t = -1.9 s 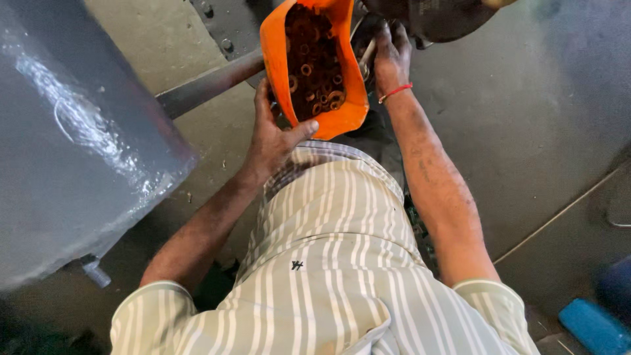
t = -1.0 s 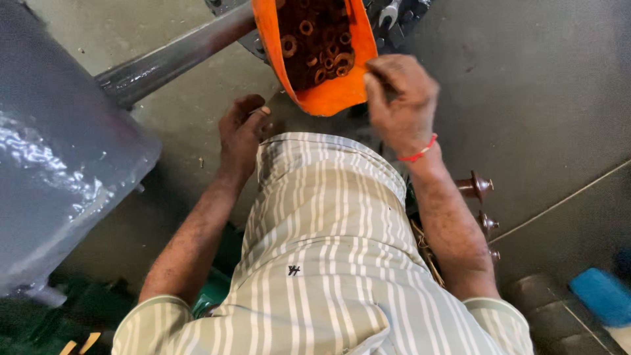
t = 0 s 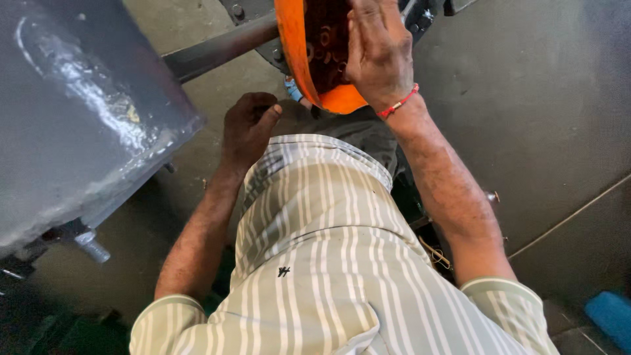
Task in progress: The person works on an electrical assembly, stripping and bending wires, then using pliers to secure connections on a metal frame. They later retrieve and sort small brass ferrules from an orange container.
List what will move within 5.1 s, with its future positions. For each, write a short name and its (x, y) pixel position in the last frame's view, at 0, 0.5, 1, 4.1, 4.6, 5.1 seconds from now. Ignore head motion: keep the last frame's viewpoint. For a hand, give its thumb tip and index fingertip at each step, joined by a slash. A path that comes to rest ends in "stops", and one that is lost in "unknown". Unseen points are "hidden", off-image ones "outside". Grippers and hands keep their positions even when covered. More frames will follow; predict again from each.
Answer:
orange plastic container: (330, 41) (330, 41) (330, 41) (329, 58) stops
left hand: (278, 109)/(273, 102) (265, 122)/(262, 115) (262, 116)/(259, 110) (327, 113)/(294, 55) (277, 127)/(268, 108) (277, 126)/(271, 110)

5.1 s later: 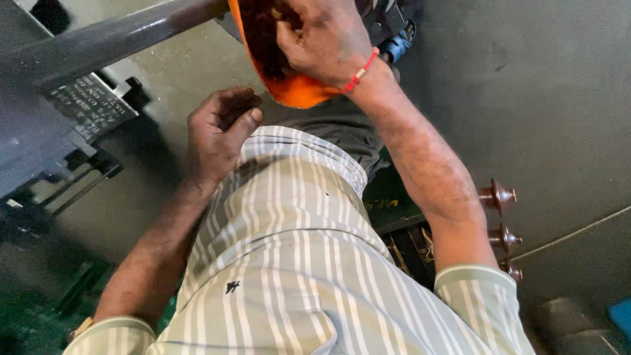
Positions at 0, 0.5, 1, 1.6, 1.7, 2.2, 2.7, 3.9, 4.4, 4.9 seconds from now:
left hand: (257, 115)/(252, 96) (251, 114)/(249, 96) (247, 118)/(246, 104) (257, 114)/(255, 97) (262, 115)/(260, 99) (263, 103)/(263, 91) (255, 103)/(254, 91) (239, 106)/(238, 92) (238, 108)/(237, 96) (241, 116)/(240, 102)
right hand: (282, 25)/(274, 6) (275, 10)/outside (285, 26)/(287, 13) (279, 45)/(257, 26) (283, 42)/(260, 23) (367, 114)/(371, 87) (294, 11)/outside (290, 28)/(284, 8) (333, 23)/(326, 22) (292, 14)/(300, 11)

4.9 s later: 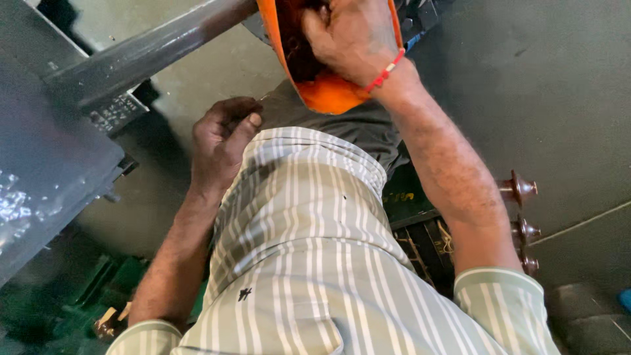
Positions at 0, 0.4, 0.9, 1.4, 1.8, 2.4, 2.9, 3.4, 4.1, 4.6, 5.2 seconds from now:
left hand: (254, 118)/(253, 103) (252, 113)/(249, 99) (260, 111)/(260, 98) (251, 107)/(255, 97) (248, 110)/(251, 99) (258, 105)/(260, 95) (262, 107)/(263, 95) (265, 107)/(267, 95) (262, 106)/(263, 95) (270, 108)/(273, 97) (269, 106)/(269, 94)
right hand: (306, 13)/(314, 10) (346, 10)/(342, 13) (295, 4)/outside (335, 30)/(324, 25) (293, 30)/(292, 15) (344, 32)/(336, 12) (300, 36)/(301, 27) (296, 36)/(299, 25) (320, 21)/(311, 16) (351, 50)/(355, 36) (314, 52)/(316, 46)

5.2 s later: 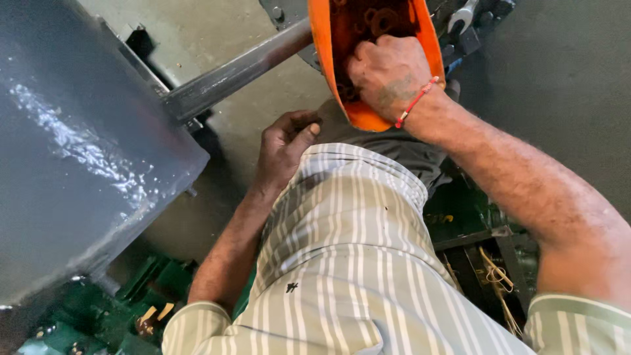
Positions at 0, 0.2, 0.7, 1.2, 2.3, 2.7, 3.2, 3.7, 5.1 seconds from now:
left hand: (316, 128)/(316, 117) (314, 127)/(316, 117) (316, 130)/(317, 118) (310, 131)/(311, 120) (311, 131)/(313, 119) (305, 131)/(307, 120) (327, 138)/(330, 125) (323, 132)/(326, 117) (321, 89)/(341, 47)
right hand: (358, 79)/(361, 74) (357, 44)/(365, 36) (357, 84)/(354, 78) (348, 76)/(351, 68) (388, 70)/(376, 52) (366, 67)/(365, 60) (341, 99)/(345, 94) (397, 72)/(390, 57) (408, 117)/outside

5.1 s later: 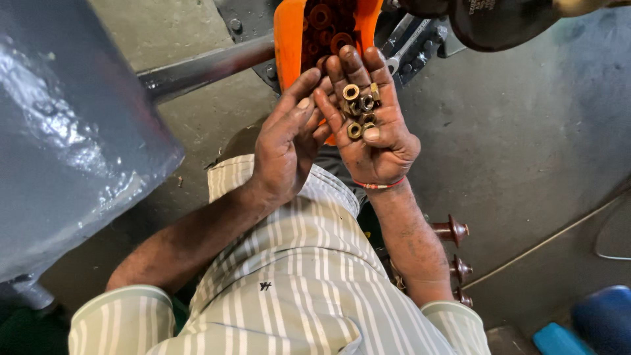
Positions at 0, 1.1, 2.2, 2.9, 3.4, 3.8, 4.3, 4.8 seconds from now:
handful of brass nuts: (360, 108) (329, 117) (326, 116) (329, 122) (261, 117) (263, 130) (265, 130) (259, 134)
left hand: (299, 105)/(315, 74) (302, 82)/(351, 71) (292, 84)/(344, 62) (285, 75)/(351, 53) (217, 76)/(270, 49) (228, 95)/(272, 76) (229, 93)/(277, 82) (223, 95)/(274, 86)
right hand: (370, 136)/(370, 47) (434, 124)/(482, 93) (315, 147)/(320, 133) (353, 166)/(364, 151) (374, 125)/(366, 109) (323, 89)/(331, 62) (335, 74)/(339, 61) (320, 48)/(324, 48)

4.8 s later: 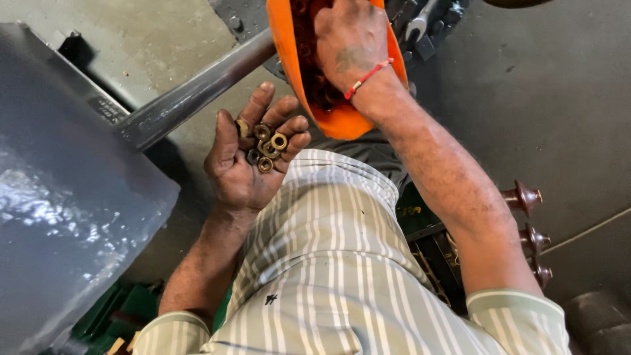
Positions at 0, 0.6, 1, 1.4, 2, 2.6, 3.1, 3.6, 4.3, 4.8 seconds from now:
handful of brass nuts: (262, 145) (276, 137) (276, 133) (275, 128) (260, 132) (257, 128) (253, 132) (262, 130) (262, 135) (257, 132)
left hand: (219, 114)/(268, 93) (235, 104)/(289, 82) (237, 100)/(289, 78) (237, 96)/(287, 73) (221, 102)/(267, 82) (217, 93)/(265, 75) (214, 100)/(263, 82) (226, 97)/(276, 78) (225, 102)/(274, 82) (221, 102)/(270, 81)
right hand: (322, 28)/(326, 27) (381, 79)/(361, 61) (364, 91)/(359, 54) (358, 93)/(358, 50) (324, 37)/(321, 16) (318, 67)/(325, 60) (320, 40)/(321, 31) (325, 47)/(333, 29) (316, 87)/(321, 62) (321, 70)/(322, 55)

